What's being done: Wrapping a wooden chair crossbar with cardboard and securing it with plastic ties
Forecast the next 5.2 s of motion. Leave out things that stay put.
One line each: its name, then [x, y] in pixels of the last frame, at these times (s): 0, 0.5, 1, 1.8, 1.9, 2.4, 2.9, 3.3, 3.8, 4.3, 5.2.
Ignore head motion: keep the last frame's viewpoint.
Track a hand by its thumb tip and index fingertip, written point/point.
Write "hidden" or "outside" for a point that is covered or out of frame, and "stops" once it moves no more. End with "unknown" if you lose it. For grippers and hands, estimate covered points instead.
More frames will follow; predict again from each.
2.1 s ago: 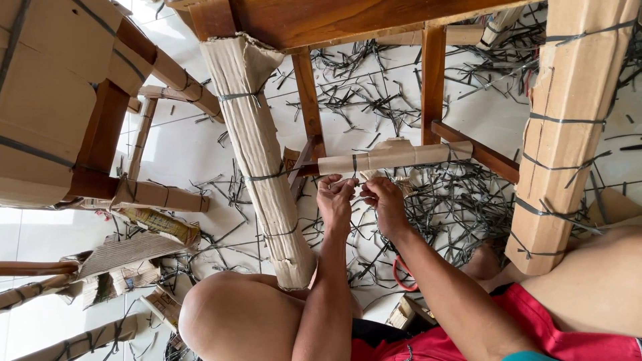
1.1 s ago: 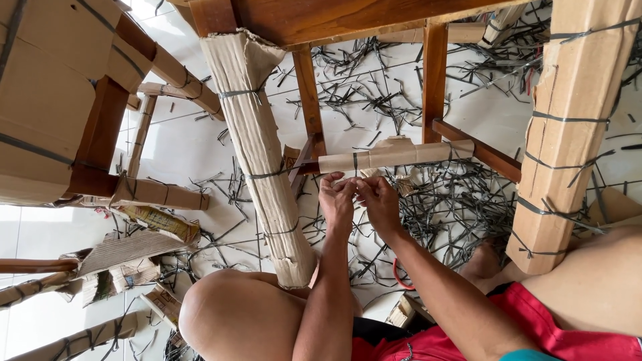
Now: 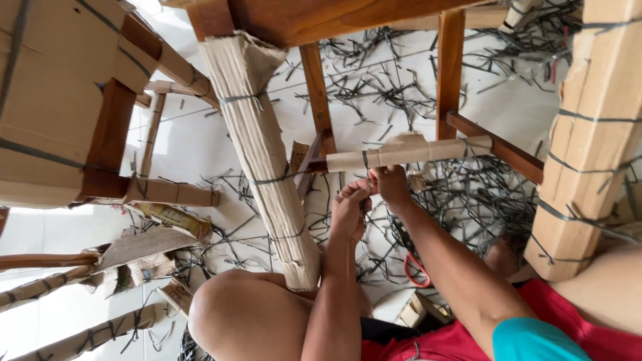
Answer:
red-handled scissors: [414, 265] [414, 265] [413, 258] [430, 244] [428, 240] [406, 217] [401, 214] [396, 211] [396, 208] [404, 223] [406, 244]
gray plastic tie strip: [369, 183] [369, 178] [369, 175] [367, 180] [367, 180] [364, 180] [364, 181] [365, 182] [365, 182] [361, 185] [401, 179]
left hand: [369, 188]/[367, 182] [364, 170]/[361, 167] [369, 170]/[368, 173] [364, 181]/[370, 180] [367, 182]/[372, 183] [364, 184]/[371, 188] [365, 184]/[372, 188] [366, 185]/[373, 189] [366, 187]/[372, 191] [359, 189]/[364, 187] [344, 184]/[351, 185]
right hand: [372, 168]/[370, 175] [423, 252]/[423, 251] [422, 269]/[421, 247] [419, 250]/[427, 221] [420, 247]/[425, 219] [403, 229]/[399, 203] [399, 224]/[394, 198] [395, 221]/[401, 194] [396, 218]/[400, 193] [407, 227]/[411, 207] [407, 192]/[400, 201]

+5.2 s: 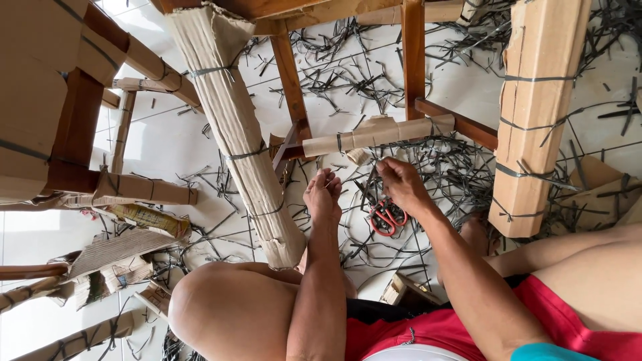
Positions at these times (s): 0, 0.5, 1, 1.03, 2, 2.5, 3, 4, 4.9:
small curled cardboard piece: [358, 156] [358, 156] [358, 156] [358, 156] [358, 156] [358, 156] [358, 156] [362, 163] [376, 169]
gray plastic tie strip: [372, 155] [371, 166] [363, 169] [362, 171] [357, 169] [356, 177] [383, 178] [390, 185] [400, 174]
left hand: [321, 168]/[328, 168] [361, 168]/[368, 176] [342, 152]/[352, 153] [341, 150]/[350, 147] [348, 160]/[354, 165] [340, 163]/[346, 170] [337, 185]/[340, 186] [362, 160]/[353, 163] [359, 167]/[368, 167]
right hand: [379, 167]/[373, 176] [386, 160]/[378, 169] [376, 178]/[370, 188] [375, 181]/[369, 192] [366, 172]/[366, 177] [363, 183]/[363, 190] [390, 180]/[386, 184] [393, 187]/[392, 189] [402, 179]/[400, 180]

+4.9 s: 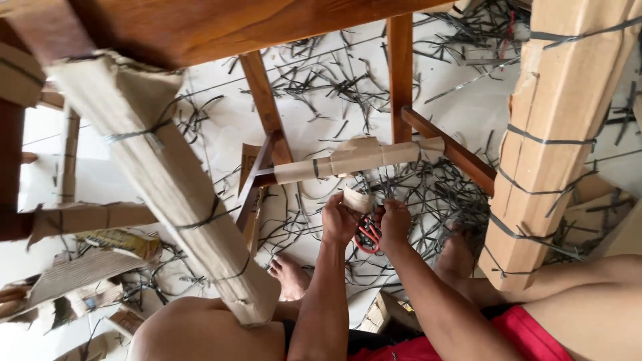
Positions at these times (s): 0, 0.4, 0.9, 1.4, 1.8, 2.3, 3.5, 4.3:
small curled cardboard piece: [357, 200] [345, 212] [282, 200] [272, 179] [260, 178] [249, 182] hidden hidden
gray plastic tie strip: [386, 196] [370, 198] [361, 200] [325, 191] [257, 183] [264, 181] hidden hidden
left hand: [339, 190]/[349, 190] [333, 193]/[336, 200] [284, 200]/[288, 200] [284, 187]/[285, 184] [280, 180]/[286, 177] [272, 181]/[269, 184] [290, 182]/[276, 168] [281, 175]/[285, 165]
right hand: [388, 201]/[386, 202] [372, 209]/[369, 208] [360, 217]/[358, 215] [332, 201]/[330, 199] [264, 188]/[260, 181] [262, 178]/[264, 180] [261, 159]/[266, 161] [263, 170]/[275, 174]

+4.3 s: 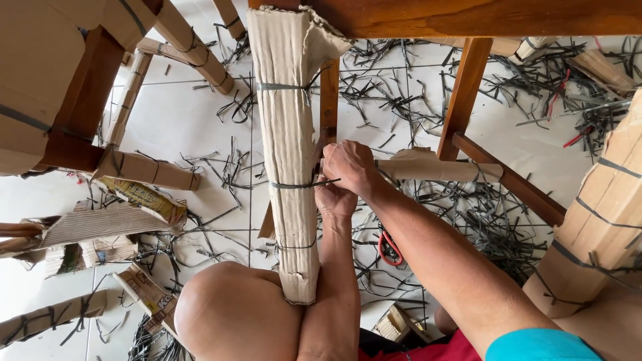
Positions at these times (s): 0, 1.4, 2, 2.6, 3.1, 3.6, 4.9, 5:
gray plastic tie strip: hidden [325, 175] [323, 177] [334, 179] [335, 181] [327, 175] [330, 183] [332, 186]
left hand: [325, 173]/[332, 165] [321, 178]/[321, 185] [324, 183]/[329, 193] [335, 180]/[338, 178] [332, 175]/[334, 184] [329, 185]/[327, 179] [322, 196]/[325, 198] [325, 195]/[326, 197]
right hand: [332, 160]/[337, 168] [333, 178]/[333, 164] [329, 176]/[328, 162] [342, 188]/[344, 173] [343, 220]/[342, 218] [352, 189]/[341, 183] [335, 188]/[332, 186] [336, 189]/[332, 186]

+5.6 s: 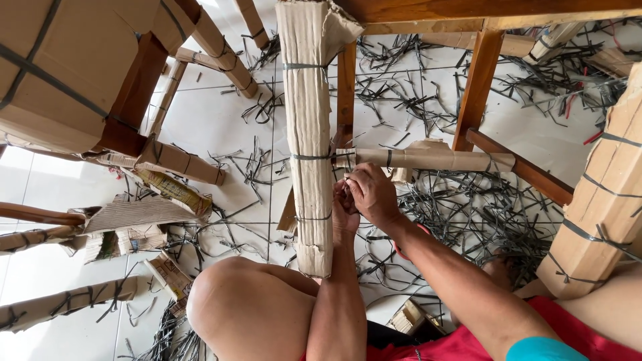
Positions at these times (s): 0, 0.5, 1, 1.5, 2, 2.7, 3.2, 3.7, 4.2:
left hand: [340, 183]/[342, 188] [342, 173]/[347, 177] [348, 178]/[346, 184] [353, 180]/[350, 187] [346, 171]/[344, 176] [341, 175]/[340, 178] [344, 194]/[347, 181] [346, 171]/[347, 177] [355, 175]/[354, 171]
right hand: [349, 180]/[349, 179] [359, 178]/[360, 179] [356, 174]/[357, 175] [358, 172]/[355, 171] [349, 173]/[345, 165] [337, 145]/[343, 150] [346, 150]/[348, 156] [348, 141]/[349, 147] [335, 166]/[336, 157]

